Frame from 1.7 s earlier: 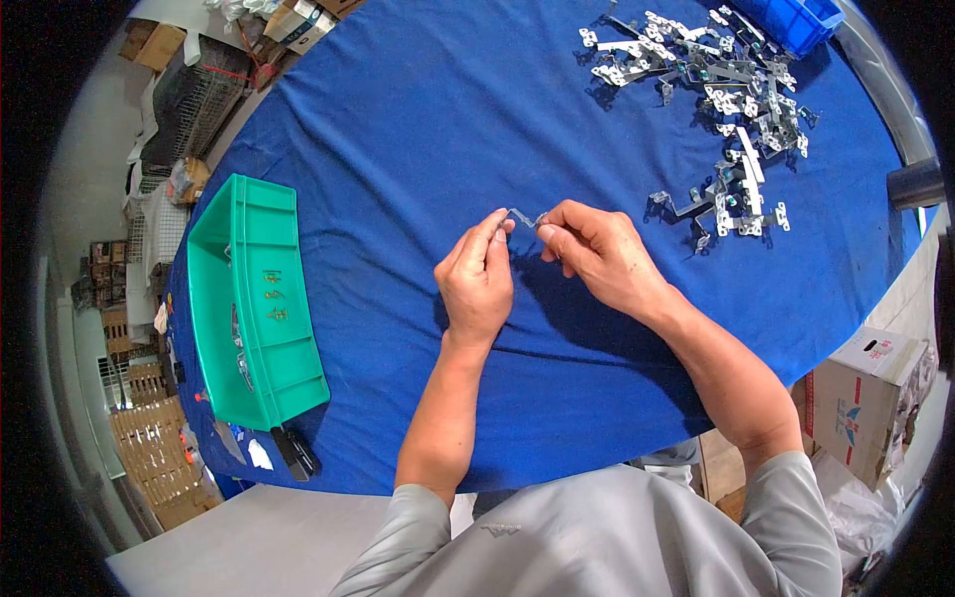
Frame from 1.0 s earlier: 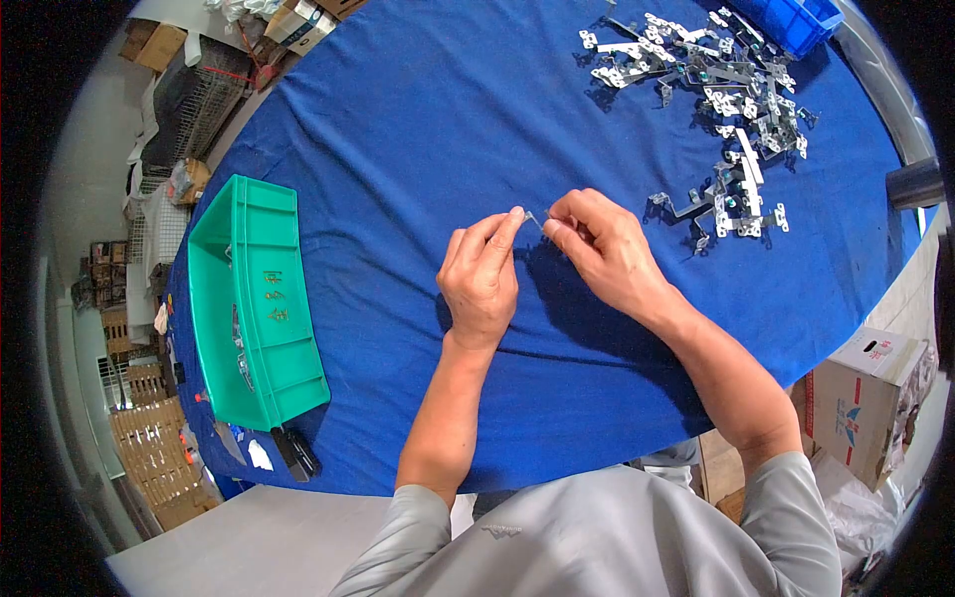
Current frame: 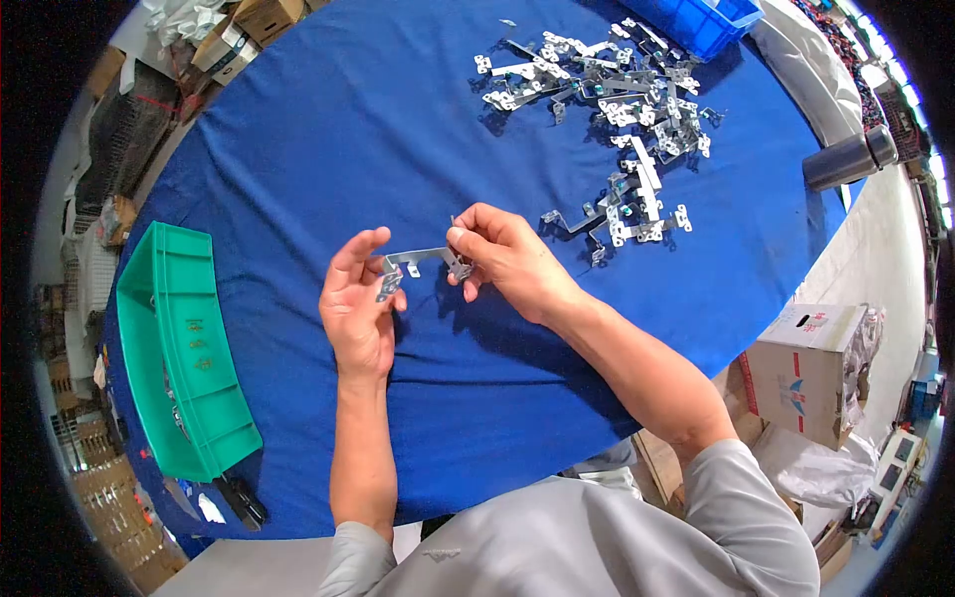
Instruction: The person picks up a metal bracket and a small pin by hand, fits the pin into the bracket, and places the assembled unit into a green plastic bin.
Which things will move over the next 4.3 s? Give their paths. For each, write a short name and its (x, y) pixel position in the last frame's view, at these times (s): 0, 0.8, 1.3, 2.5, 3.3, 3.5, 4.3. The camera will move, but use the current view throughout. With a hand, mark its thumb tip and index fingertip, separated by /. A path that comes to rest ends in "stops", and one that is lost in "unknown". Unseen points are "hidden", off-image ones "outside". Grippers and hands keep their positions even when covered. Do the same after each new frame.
bent metal bracket: (419, 257) (447, 294) (446, 300) (406, 256) (430, 266) (432, 262) (443, 274)
small metal pin: (452, 219) (449, 228) (445, 232) (427, 256) (439, 256) (444, 243) (457, 221)
left hand: (388, 285)/(366, 230) (442, 290)/(440, 252) (446, 296)/(449, 258) (388, 264)/(391, 248) (414, 278)/(409, 256) (419, 277)/(415, 250) (417, 273)/(425, 254)
right hand: (450, 228)/(449, 242) (447, 234)/(444, 249) (446, 239)/(442, 252) (433, 265)/(438, 272) (443, 264)/(439, 269) (446, 255)/(445, 264) (454, 228)/(452, 240)

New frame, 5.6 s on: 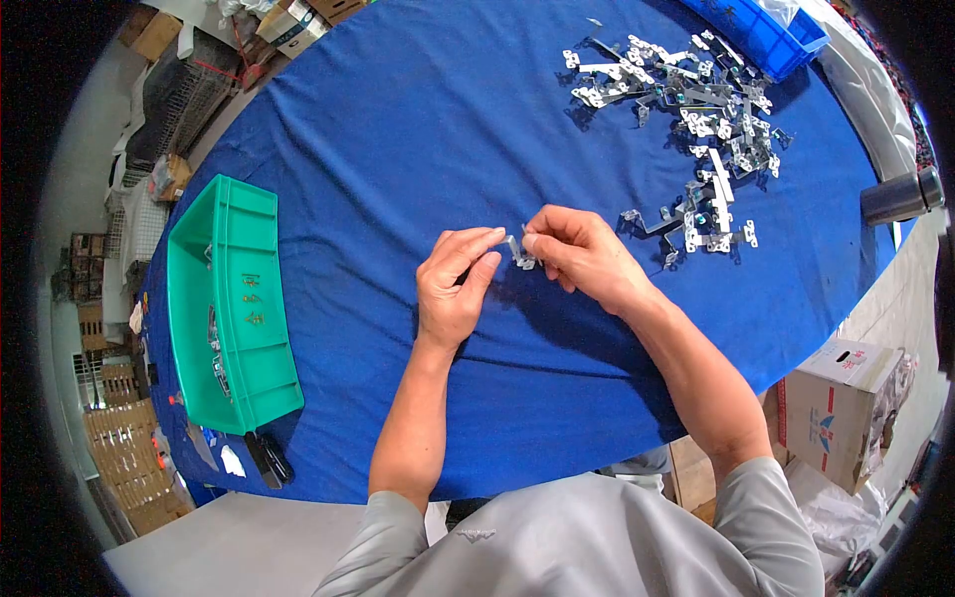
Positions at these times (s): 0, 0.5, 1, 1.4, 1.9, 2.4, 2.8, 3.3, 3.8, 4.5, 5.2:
bent metal bracket: (515, 249) (490, 226) (500, 235) (511, 245) (491, 225) (500, 236) (512, 246) (492, 225) (497, 230) (507, 240) (501, 235)
small metal pin: (524, 230) (516, 232) (521, 238) (520, 236) (517, 230) (521, 235) (518, 234) (516, 233) (523, 233) (544, 205) (520, 232)
left hand: (496, 254)/(500, 233) (469, 235)/(473, 219) (483, 244)/(484, 222) (494, 252)/(497, 233) (471, 235)/(474, 218) (482, 243)/(481, 222) (494, 252)/(496, 232) (475, 237)/(477, 220) (483, 242)/(482, 221) (490, 246)/(491, 228) (483, 245)/(481, 223)
right hand: (523, 236)/(524, 244) (522, 241)/(522, 251) (525, 244)/(526, 252) (525, 239)/(518, 243) (521, 238)/(521, 245) (524, 244)/(524, 248) (523, 236)/(518, 246) (521, 240)/(521, 250) (525, 241)/(527, 250) (539, 209)/(536, 221) (525, 241)/(526, 246)

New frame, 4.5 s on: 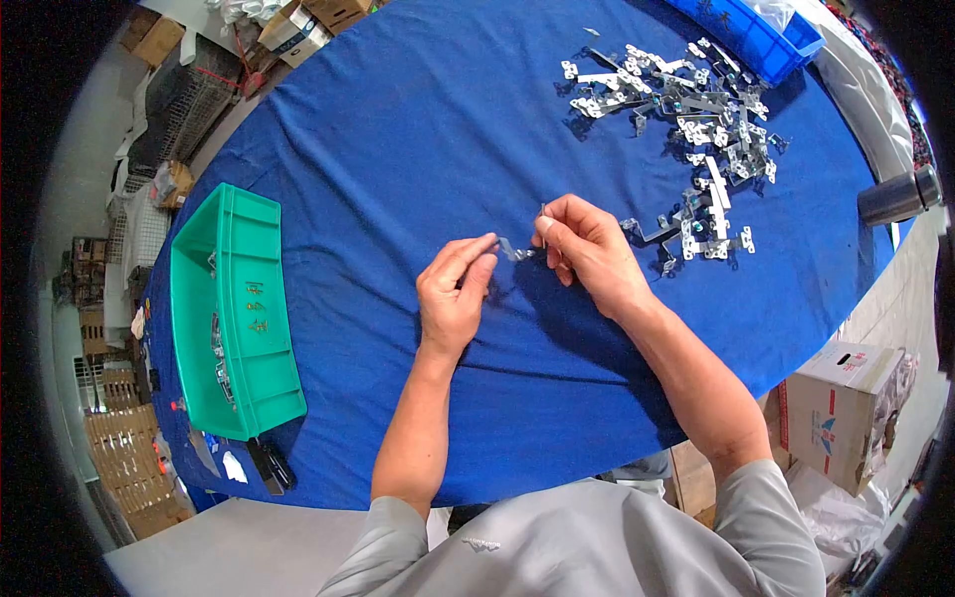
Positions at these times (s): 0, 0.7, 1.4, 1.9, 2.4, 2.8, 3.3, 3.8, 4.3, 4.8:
bent metal bracket: (507, 249) (501, 245) (513, 252) (497, 245) (493, 238) (496, 242) (512, 254) (492, 237) (501, 245) (514, 255)
small metal pin: (543, 215) (521, 242) (520, 239) (539, 216) (518, 245) (520, 247) (518, 245) (519, 243) stops
left hand: (491, 256)/(492, 238) (484, 255)/(482, 233) (495, 262)/(495, 243) (477, 251)/(482, 237) (474, 244)/(476, 230) (480, 250)/(478, 233) (493, 259)/(495, 241) (473, 245)/(476, 231) (483, 255)/(483, 236) (496, 261)/(497, 245)
right hand: (538, 219)/(536, 231) (525, 250)/(527, 256) (525, 251)/(523, 254) (537, 225)/(533, 235) (521, 253)/(521, 259) (525, 257)/(528, 255) (526, 250)/(524, 256) (524, 248)/(524, 257) (527, 253)/(526, 255) (526, 243)/(524, 251)

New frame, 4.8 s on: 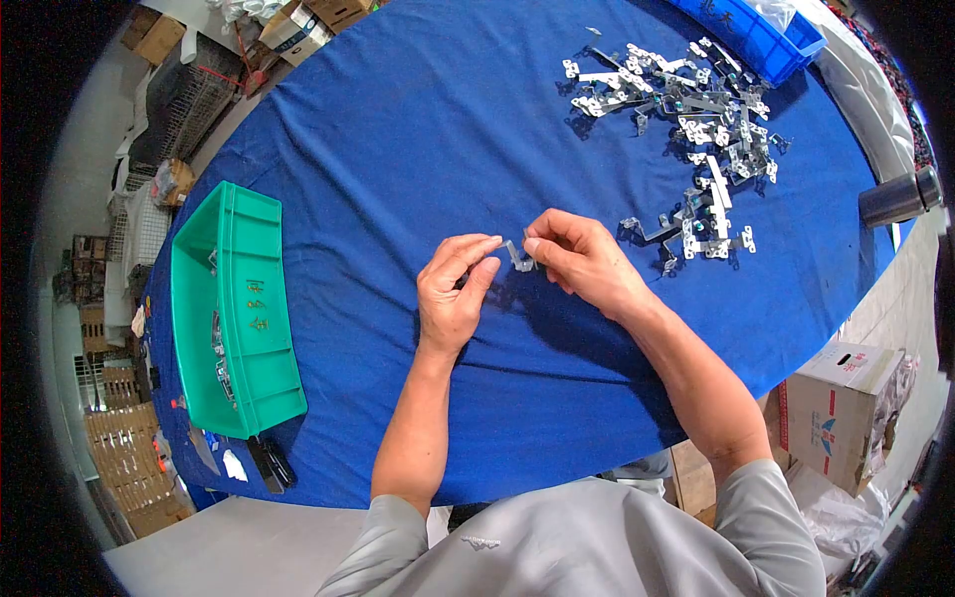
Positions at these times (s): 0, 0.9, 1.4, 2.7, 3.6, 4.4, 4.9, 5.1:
bent metal bracket: (515, 254) (502, 243) (517, 257) (513, 252) (501, 238) (509, 240) (495, 233) (497, 235)
left hand: (497, 260)/(499, 243) (484, 251)/(483, 231) (501, 262)/(502, 245) (495, 258)/(497, 241) (487, 249)/(483, 234) (498, 258)/(493, 237) (481, 248)/(478, 231) (483, 249)/(480, 231)

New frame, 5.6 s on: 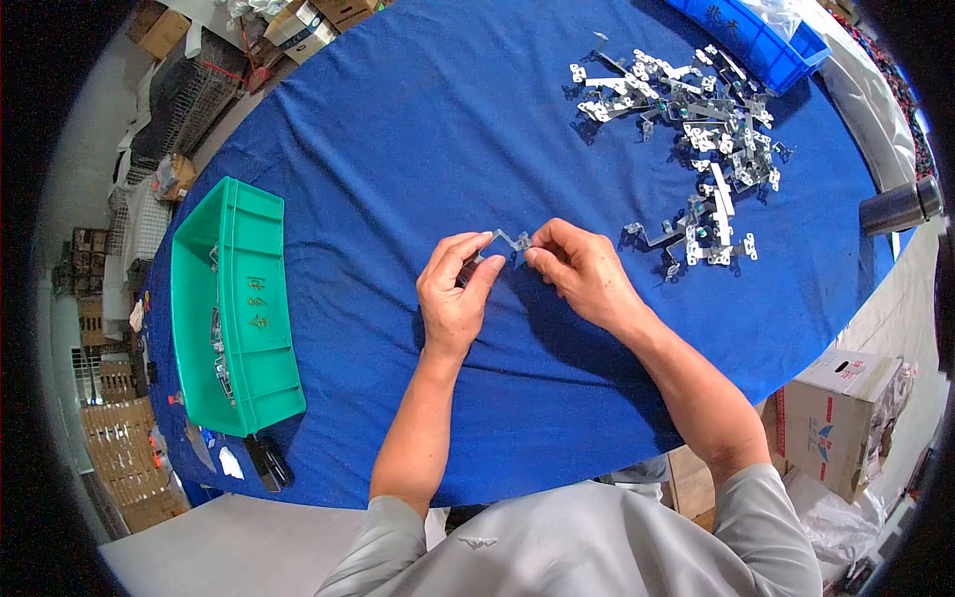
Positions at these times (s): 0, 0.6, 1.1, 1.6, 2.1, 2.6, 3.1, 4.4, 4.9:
small metal pin: (527, 246) (542, 220) (521, 247) (522, 246) (522, 245) (523, 245) (525, 246) (521, 246) hidden
right hand: (532, 254)/(540, 254) (541, 232)/(544, 235) (528, 256)/(530, 256) (533, 253)/(539, 249) (532, 254)/(536, 250) (527, 255)/(528, 257) (530, 254)/(536, 256) (526, 255)/(527, 258) (531, 253)/(537, 251)

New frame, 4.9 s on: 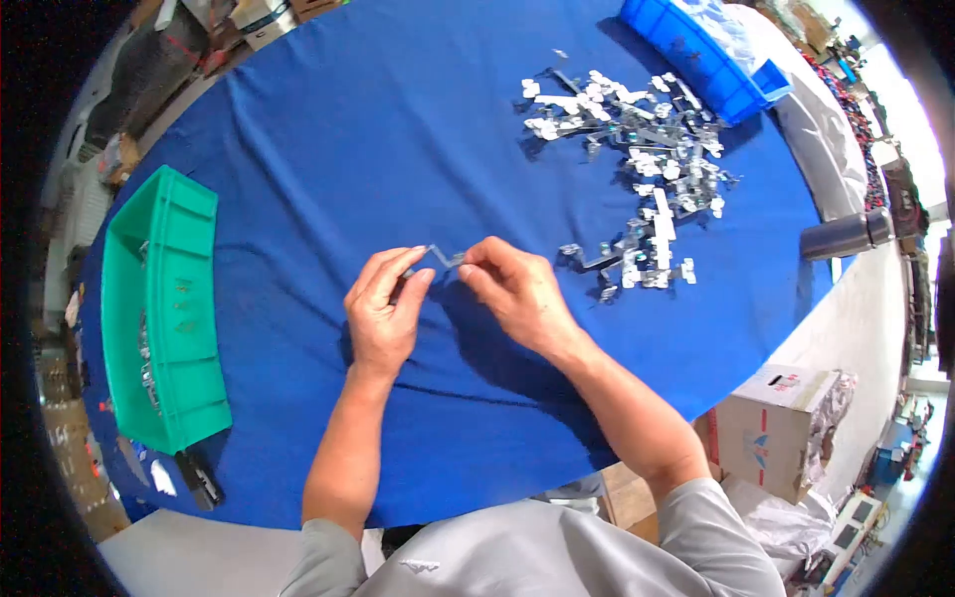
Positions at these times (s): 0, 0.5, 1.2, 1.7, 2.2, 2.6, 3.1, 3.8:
small metal pin: hidden hidden (455, 263) (457, 261) (459, 258) (461, 256) (458, 264) (472, 244)

